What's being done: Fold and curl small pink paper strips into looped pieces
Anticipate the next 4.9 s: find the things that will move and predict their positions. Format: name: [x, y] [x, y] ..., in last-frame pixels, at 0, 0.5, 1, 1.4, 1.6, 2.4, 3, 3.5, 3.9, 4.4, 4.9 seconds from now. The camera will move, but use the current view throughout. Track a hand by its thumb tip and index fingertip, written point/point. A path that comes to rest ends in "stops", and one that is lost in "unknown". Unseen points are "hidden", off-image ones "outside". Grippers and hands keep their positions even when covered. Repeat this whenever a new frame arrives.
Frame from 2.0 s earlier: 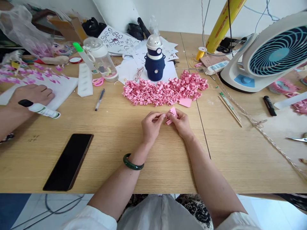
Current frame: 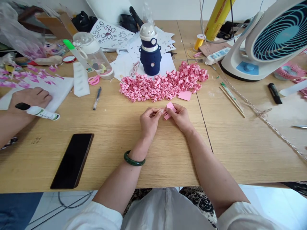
left hand: [163, 110]/[162, 110] [163, 109]/[160, 111] [163, 109]/[160, 111] [162, 109]/[159, 111] [163, 110]/[160, 111] [163, 111]/[160, 112] [153, 103]/[157, 102] [159, 109]/[162, 109] [160, 109]/[161, 110] [162, 110]/[163, 110] [160, 110]/[159, 110]

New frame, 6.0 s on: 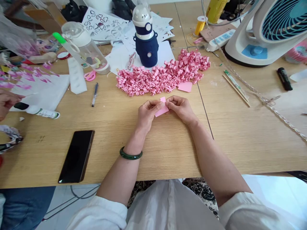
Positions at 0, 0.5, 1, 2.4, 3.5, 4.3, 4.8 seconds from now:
left hand: [163, 101]/[159, 104] [161, 102]/[162, 101] [162, 104]/[160, 105] [164, 104]/[163, 101] [165, 104]/[159, 105] [160, 100]/[158, 101] [158, 98]/[160, 99]

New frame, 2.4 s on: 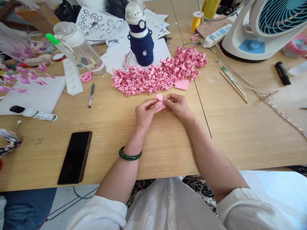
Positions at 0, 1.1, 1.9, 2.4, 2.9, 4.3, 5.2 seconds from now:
left hand: [160, 102]/[160, 100] [161, 102]/[156, 103] [157, 99]/[155, 100] [154, 96]/[157, 98] [154, 97]/[158, 96] [160, 99]/[160, 102] [154, 97]/[156, 98]
right hand: [159, 100]/[164, 102] [158, 105]/[158, 106] [160, 97]/[163, 102] [157, 101]/[158, 105] [158, 99]/[162, 104] [158, 100]/[163, 102] [159, 97]/[164, 100]

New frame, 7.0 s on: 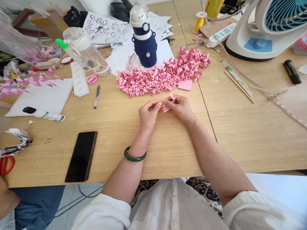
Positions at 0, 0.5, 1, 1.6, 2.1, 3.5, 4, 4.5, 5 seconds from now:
small pink paper strip: [168, 105] [168, 104] [170, 107] [169, 107] [169, 107] [168, 106] [169, 106] [169, 109] [184, 171]
left hand: [163, 102]/[163, 100] [165, 103]/[165, 104] [163, 99]/[163, 101] [163, 101]/[162, 102] [160, 98]/[163, 102] [162, 102]/[160, 103] [160, 100]/[162, 101] [164, 104]/[162, 107] [174, 165]/[171, 166]
right hand: [160, 101]/[164, 103] [162, 98]/[166, 101] [161, 99]/[166, 104] [160, 100]/[165, 104] [160, 100]/[165, 104] [160, 103]/[164, 105] [159, 100]/[166, 104] [162, 103]/[167, 107] [174, 169]/[178, 167]

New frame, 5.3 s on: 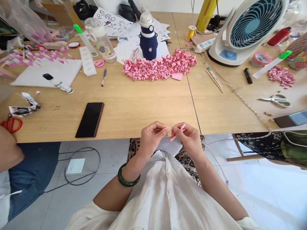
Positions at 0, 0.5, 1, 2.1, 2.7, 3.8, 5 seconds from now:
small pink paper strip: [177, 133] [176, 139] [181, 143] [180, 143] [179, 142] [183, 140] [175, 140]
left hand: [172, 128]/[168, 131] [167, 128]/[172, 132] [174, 136]/[177, 139] [171, 131]/[175, 135] [175, 135]/[176, 136] [181, 140]/[171, 141] [170, 134]/[174, 136]
right hand: [171, 127]/[173, 133] [171, 131]/[172, 136] [174, 136]/[176, 141] [175, 134]/[177, 139] [174, 135]/[176, 139] [177, 138]/[177, 140] [178, 137]/[178, 140]

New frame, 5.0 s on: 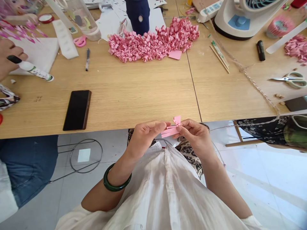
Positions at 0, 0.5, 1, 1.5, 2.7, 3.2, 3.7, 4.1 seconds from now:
left hand: [166, 123]/[171, 125] [168, 127]/[172, 125] [168, 125]/[171, 125] [170, 127]/[168, 130] [171, 127]/[166, 131] [174, 128]/[167, 132] [175, 129]/[171, 122] [172, 126]/[171, 128]

